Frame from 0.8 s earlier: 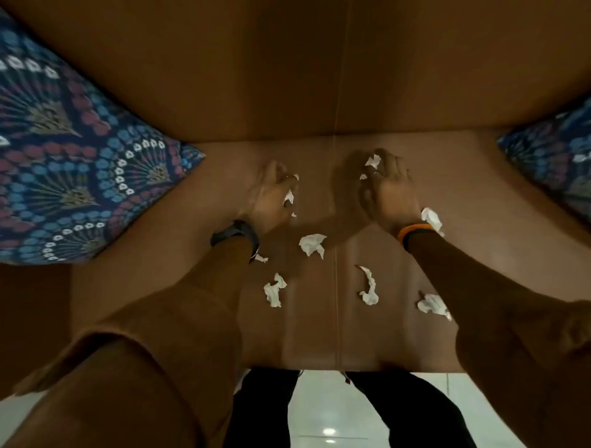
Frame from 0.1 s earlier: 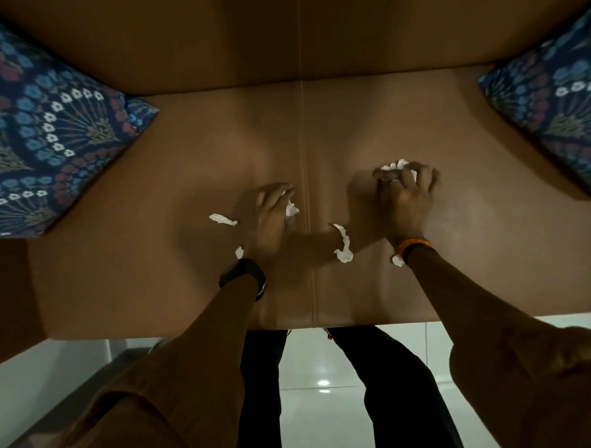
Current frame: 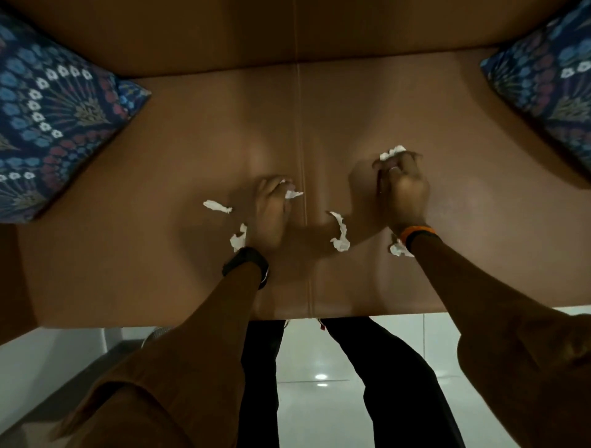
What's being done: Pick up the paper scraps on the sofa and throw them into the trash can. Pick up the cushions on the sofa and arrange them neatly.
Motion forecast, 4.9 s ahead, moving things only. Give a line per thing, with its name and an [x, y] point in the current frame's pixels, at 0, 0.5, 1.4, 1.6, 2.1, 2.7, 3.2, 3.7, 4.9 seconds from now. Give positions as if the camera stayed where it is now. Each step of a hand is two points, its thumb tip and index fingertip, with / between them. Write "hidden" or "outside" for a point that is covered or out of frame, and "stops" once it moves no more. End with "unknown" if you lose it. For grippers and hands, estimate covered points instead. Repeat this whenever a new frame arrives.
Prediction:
small narrow white paper scrap: [217, 206] [217, 206] [217, 206] [217, 206] [241, 218] hidden hidden hidden hidden
crumpled white paper wad: [400, 248] [400, 248] [400, 248] [400, 248] [400, 248] [373, 243] hidden hidden hidden
blue floral cushion: [51, 118] [51, 118] [51, 118] [51, 118] [51, 118] [51, 118] [51, 118] hidden outside
left hand: [285, 194]/[289, 191] [231, 278]/[237, 267] [183, 351]/[161, 337] [176, 342]/[158, 323] [242, 234]/[240, 224] [360, 251]/[365, 254] [193, 333]/[197, 331] [192, 348]/[180, 328] outside
right hand: [395, 178]/[390, 172] [258, 270]/[253, 266] [175, 358]/[169, 347] [184, 333]/[181, 323] [281, 246]/[280, 238] [379, 258]/[378, 246] [206, 332]/[197, 324] [189, 354]/[180, 326] [5, 114]/[52, 46]

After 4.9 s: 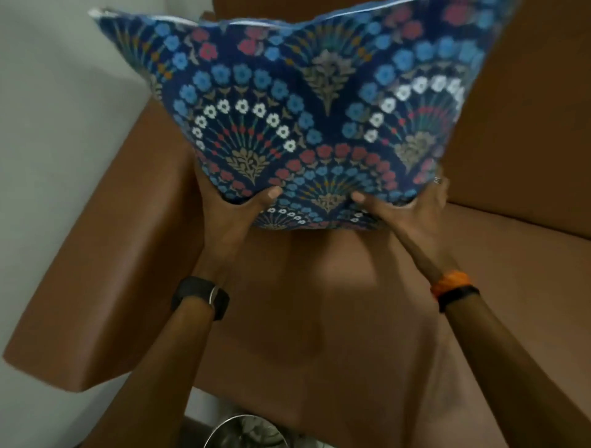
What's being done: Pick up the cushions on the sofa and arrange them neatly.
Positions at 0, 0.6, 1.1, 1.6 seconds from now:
blue floral cushion: [309, 118] [379, 134] [406, 180] [406, 180]
left hand: [277, 188]/[215, 148] [345, 198]/[286, 158] [528, 357]/[518, 307] outside
right hand: [354, 191]/[395, 157] [422, 215]/[458, 188] [542, 363]/[578, 328] outside

